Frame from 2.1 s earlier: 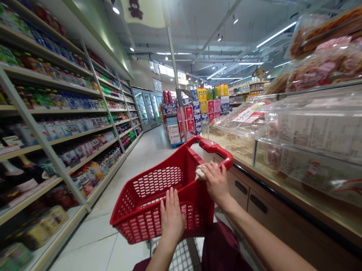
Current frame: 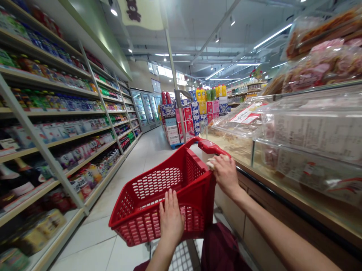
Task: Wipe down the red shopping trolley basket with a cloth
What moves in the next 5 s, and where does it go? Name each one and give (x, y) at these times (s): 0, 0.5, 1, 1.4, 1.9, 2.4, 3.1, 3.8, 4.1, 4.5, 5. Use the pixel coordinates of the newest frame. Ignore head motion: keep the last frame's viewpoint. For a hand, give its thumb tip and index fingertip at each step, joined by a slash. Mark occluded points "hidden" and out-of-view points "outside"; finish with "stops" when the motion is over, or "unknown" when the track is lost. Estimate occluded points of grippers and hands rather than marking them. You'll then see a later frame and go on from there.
red shopping trolley: (167, 195) (167, 195) (169, 193) (168, 193) (169, 191) (172, 188) (173, 193) stops
white cloth: (211, 163) (190, 186) (194, 176) (189, 185) (163, 201) (170, 199) (130, 217) (160, 207) (137, 209) (151, 203) (162, 203)
left hand: (177, 212)/(174, 192) (177, 212)/(174, 192) (171, 216)/(168, 196) (185, 201)/(186, 180) (162, 203)/(166, 190) (165, 204)/(168, 192) (130, 219)/(133, 205) (150, 211)/(155, 198) (135, 214)/(137, 201) (149, 206)/(152, 195) (157, 206)/(160, 194)
right hand: (213, 169)/(209, 163) (197, 185)/(190, 181) (196, 182)/(191, 175) (197, 196)/(186, 176) (204, 182)/(198, 172) (196, 190)/(192, 180) (197, 189)/(192, 182) (196, 190)/(190, 183) (196, 190)/(190, 183) (197, 190)/(189, 182) (206, 182)/(201, 174)

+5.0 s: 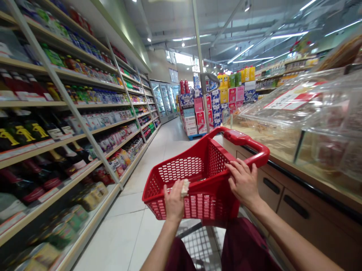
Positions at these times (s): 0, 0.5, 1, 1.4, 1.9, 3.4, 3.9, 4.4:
white cloth: (185, 188) (204, 185) (203, 182) (191, 188) (204, 186) (264, 155) (257, 157) (233, 181)
left hand: (180, 191)/(183, 180) (196, 189)/(200, 179) (200, 187)/(200, 174) (185, 198)/(183, 183) (186, 199)/(184, 183) (187, 197)/(185, 180) (189, 195)/(186, 179) (191, 196)/(189, 179)
right hand: (233, 173)/(227, 165) (232, 175)/(225, 168) (207, 187)/(200, 175) (195, 184)/(193, 185) (211, 181)/(204, 178) (269, 168)/(262, 156) (262, 168)/(255, 157) (243, 183)/(233, 179)

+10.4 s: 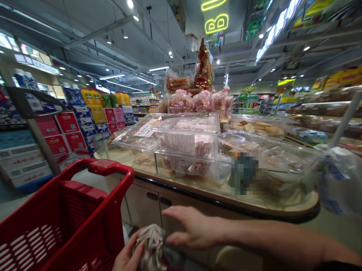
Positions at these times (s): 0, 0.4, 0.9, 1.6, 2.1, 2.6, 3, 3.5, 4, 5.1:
red shopping trolley: (63, 222) (63, 222) outside outside outside outside outside outside outside outside
white cloth: (152, 245) (78, 240) (46, 252) (101, 178) (65, 224) outside outside outside outside hidden
left hand: (143, 240)/(141, 230) outside unknown
right hand: (172, 238)/(164, 212) (86, 248)/(67, 252) (44, 257)/(44, 254) (101, 182)/(95, 183) (66, 229)/(53, 232) (55, 258)/(50, 256) (60, 257)/(66, 255) (55, 264)/(63, 262) (53, 265)/(64, 261) (55, 260)/(63, 260)

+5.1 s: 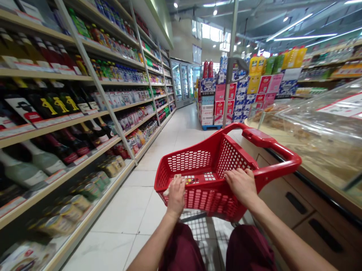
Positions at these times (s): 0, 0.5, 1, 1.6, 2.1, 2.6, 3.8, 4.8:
red shopping trolley: (211, 174) (211, 173) (210, 174) (204, 176) (203, 173) (205, 171) stops
white cloth: (170, 190) (175, 187) (200, 180) (233, 174) (230, 173) (259, 159) (269, 170) (283, 154)
left hand: (176, 191)/(181, 181) (182, 191)/(188, 182) (197, 185)/(196, 167) (204, 184)/(204, 182) (202, 183)/(204, 182) (203, 180)/(206, 180) stops
right hand: (226, 173)/(226, 176) (228, 172)/(229, 176) (222, 177)/(220, 168) (236, 169)/(233, 163) (231, 180)/(227, 173) (259, 160)/(254, 155) (272, 184)/(263, 177) (282, 159)/(278, 145)

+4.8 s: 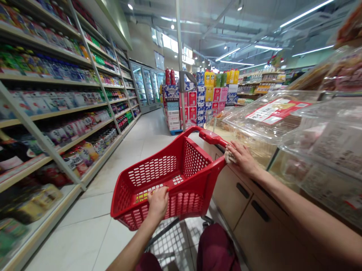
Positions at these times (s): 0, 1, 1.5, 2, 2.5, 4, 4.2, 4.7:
red shopping trolley: (168, 181) (172, 181) (172, 180) (170, 180) (170, 176) (175, 173) (177, 172) (180, 170)
white cloth: (230, 155) (201, 167) (218, 154) (224, 148) (200, 166) (190, 178) (184, 197) (185, 207)
left hand: (166, 192)/(170, 191) (170, 191)/(174, 190) (171, 190)/(175, 186) (167, 192)/(167, 185) (163, 190)/(164, 188) (163, 211)/(162, 198) (162, 207)/(159, 197) (168, 204)/(164, 195)
right hand: (229, 160)/(226, 147) (209, 166)/(204, 162) (216, 160)/(211, 155) (221, 156)/(216, 150) (207, 165)/(201, 160) (192, 185)/(184, 178) (189, 197)/(181, 189) (187, 207)/(180, 200)

